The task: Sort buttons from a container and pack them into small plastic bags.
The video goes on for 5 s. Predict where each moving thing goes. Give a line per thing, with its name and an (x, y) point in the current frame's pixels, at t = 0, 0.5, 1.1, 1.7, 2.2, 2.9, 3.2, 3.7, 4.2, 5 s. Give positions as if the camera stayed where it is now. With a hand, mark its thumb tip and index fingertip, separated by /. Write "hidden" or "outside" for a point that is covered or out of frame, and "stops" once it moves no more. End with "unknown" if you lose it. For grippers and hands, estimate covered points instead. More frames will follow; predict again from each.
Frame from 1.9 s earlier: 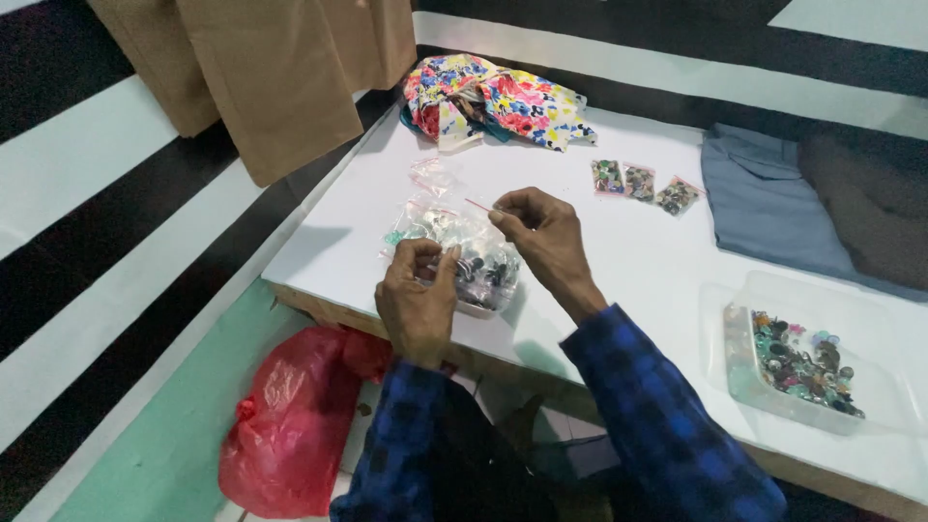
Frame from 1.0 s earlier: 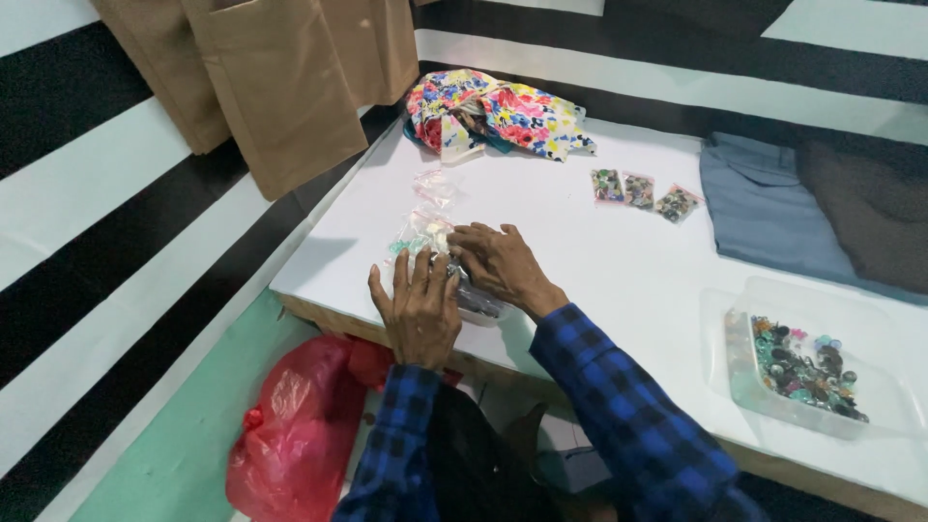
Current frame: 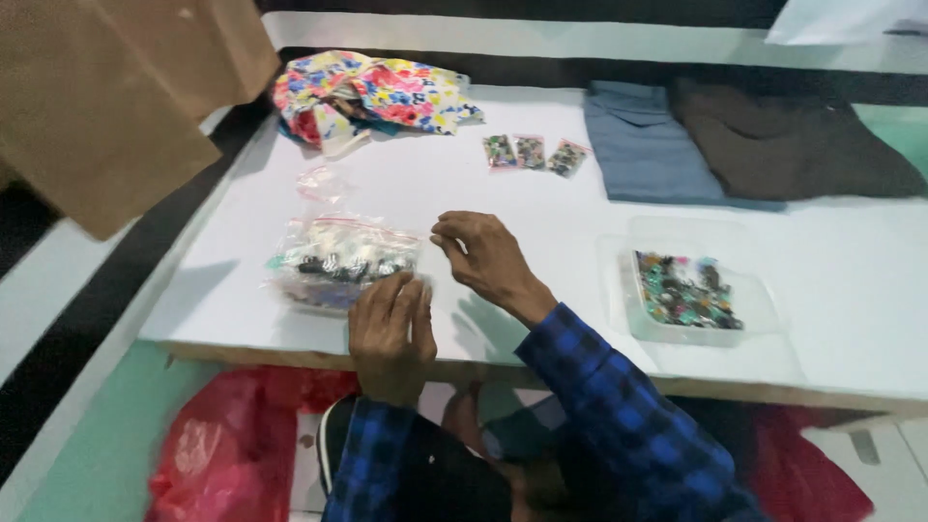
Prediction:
left hand: (426, 292)/(421, 285) (659, 293)/(660, 278) (649, 286)/(656, 286) (651, 285)/(662, 281) (656, 268)/(672, 252) (639, 253)/(662, 229) (649, 240)/(666, 227) (641, 244)/(663, 232) (643, 266)/(663, 263) (659, 303)/(669, 299)
right hand: (432, 236)/(429, 238) (676, 264)/(658, 260) (696, 285)/(680, 278) (723, 257)/(696, 245) (694, 277)/(672, 269) (667, 274)/(665, 271) (690, 290)/(685, 288) (677, 283)/(663, 282) (695, 275)/(675, 276) (708, 299)/(699, 300)

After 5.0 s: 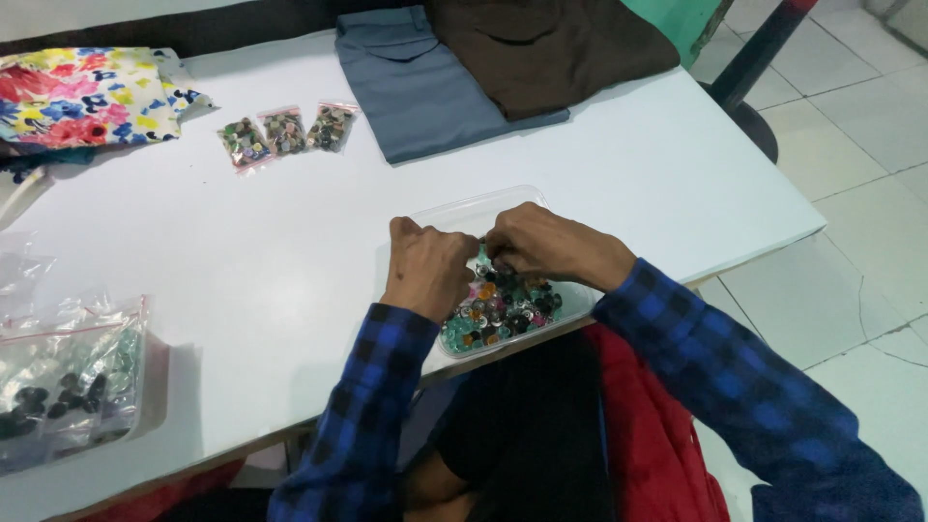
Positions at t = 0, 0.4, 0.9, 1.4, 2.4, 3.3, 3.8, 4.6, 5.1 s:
bunch of black buttons: hidden hidden (505, 243) (506, 241) (330, 260) (292, 325) stops
left hand: (458, 276)/(467, 267) (464, 261)/(473, 242) (479, 264)/(481, 271) (491, 253)/(492, 249) (332, 270)/(324, 264) (283, 338)/(276, 327) stops
right hand: (498, 257)/(493, 259) (512, 242)/(502, 243) (529, 261)/(518, 248) (520, 246)/(505, 232) (326, 267)/(314, 253) (290, 332)/(287, 306) stops

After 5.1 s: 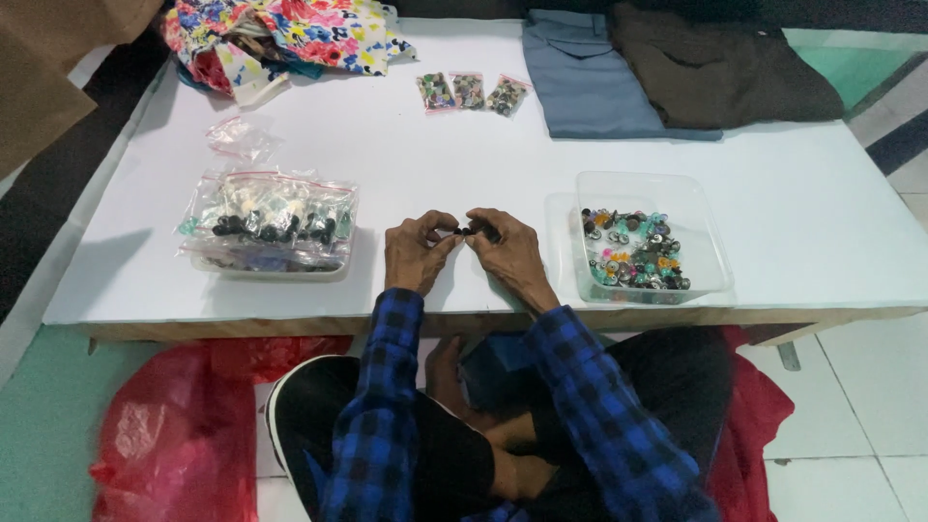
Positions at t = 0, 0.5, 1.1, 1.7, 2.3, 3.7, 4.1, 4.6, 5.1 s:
small black button: hidden hidden hidden hidden hidden (618, 198) (615, 174) (598, 170) (597, 183)
left hand: (461, 239)/(456, 226) (466, 239)/(465, 225) (475, 242)/(472, 230) (474, 226)/(469, 208) (605, 283)/(607, 243) (616, 204)/(613, 201) (614, 181)/(620, 176) (598, 177)/(600, 174) (593, 188)/(595, 179)
right hand: (471, 237)/(469, 213) (474, 235)/(474, 212) (476, 237)/(474, 215) (538, 240)/(532, 222) (621, 224)/(600, 220) (634, 192)/(620, 188) (638, 199)/(626, 201) (637, 205)/(622, 209) (608, 211)/(605, 207)

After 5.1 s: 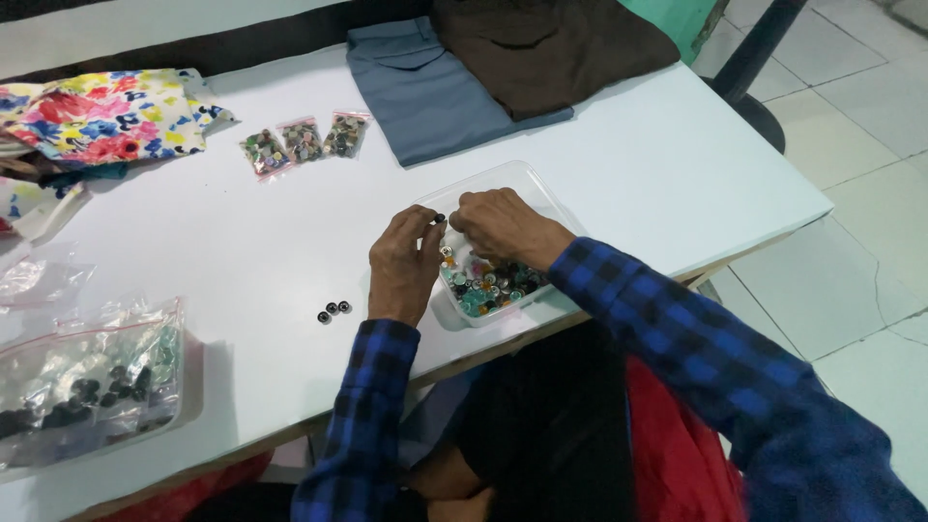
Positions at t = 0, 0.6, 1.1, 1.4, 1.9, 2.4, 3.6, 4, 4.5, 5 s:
small black button: (439, 219) (442, 222) (409, 235) (289, 337) (311, 330) hidden hidden hidden hidden hidden
small black button: hidden (463, 212) (408, 236) (292, 332) (316, 328) hidden hidden hidden hidden hidden
left hand: (437, 226)/(436, 215) (444, 232)/(444, 223) (413, 242)/(406, 232) (293, 343)/(281, 338) (316, 338)/(298, 324) (316, 330)/(308, 311) (319, 340)/(305, 318) (315, 338)/(310, 318) (319, 339)/(312, 315) (404, 290)/(409, 277)
right hand: (473, 235)/(468, 231) (466, 214)/(454, 210) (413, 232)/(399, 221) (318, 337)/(301, 331) (323, 332)/(314, 306) (325, 330)/(317, 302) (326, 328)/(324, 297) (327, 326)/(329, 303) (333, 324)/(337, 296) (450, 268)/(442, 258)

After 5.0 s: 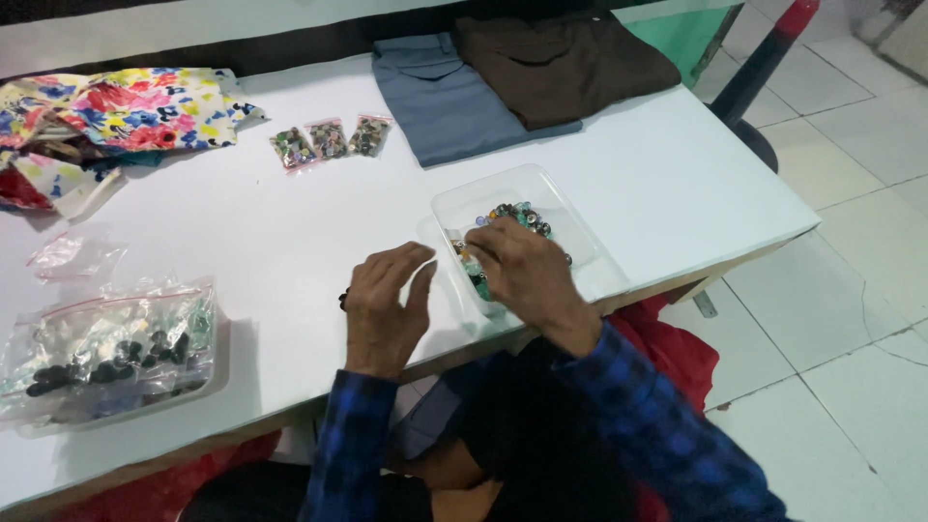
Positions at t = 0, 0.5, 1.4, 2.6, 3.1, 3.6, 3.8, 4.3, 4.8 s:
left hand: (430, 265)/(436, 252) (473, 239)/(476, 212) (474, 222)/(482, 216) (471, 229)/(484, 222) stops
right hand: (471, 247)/(465, 238) (488, 223)/(483, 220) (521, 199)/(505, 207) (542, 211)/(530, 213) (539, 210)/(529, 206) (521, 207)/(498, 214) (524, 241)/(507, 249) (532, 224)/(514, 235) (537, 232)/(514, 237)

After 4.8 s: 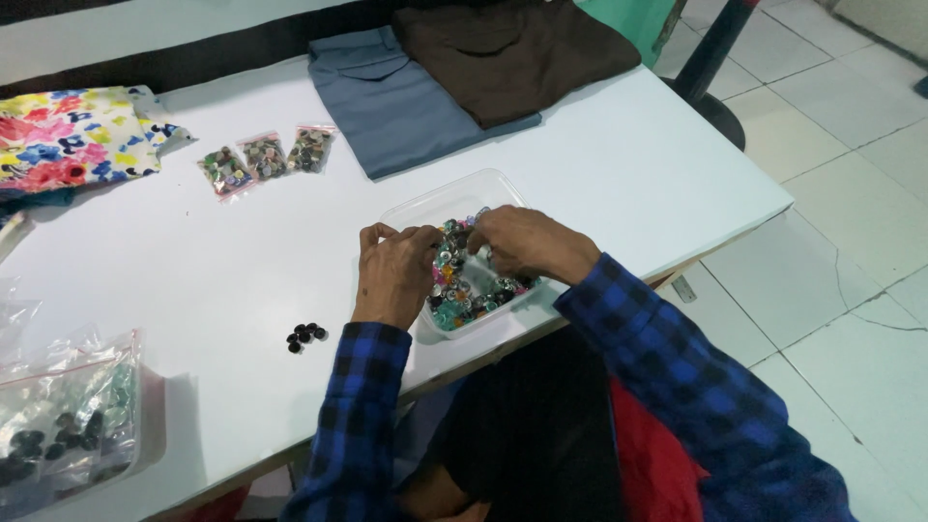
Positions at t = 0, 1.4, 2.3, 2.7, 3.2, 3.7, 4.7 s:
small black button: hidden (267, 343) (283, 365) hidden hidden hidden hidden
small black button: hidden (304, 334) (300, 356) hidden hidden hidden hidden
left hand: (428, 252)/(442, 243) (273, 346)/(265, 338) (291, 376)/(282, 358) (292, 380)/(281, 361) (268, 375)/(259, 358) (266, 400)/(207, 361) (242, 392)/(191, 355)
right hand: (497, 250)/(473, 256) (314, 333)/(291, 332) (300, 370)/(290, 342) (294, 376)/(288, 337) (283, 353)/(289, 320) (102, 336)/(66, 319) (128, 308)/(117, 305)

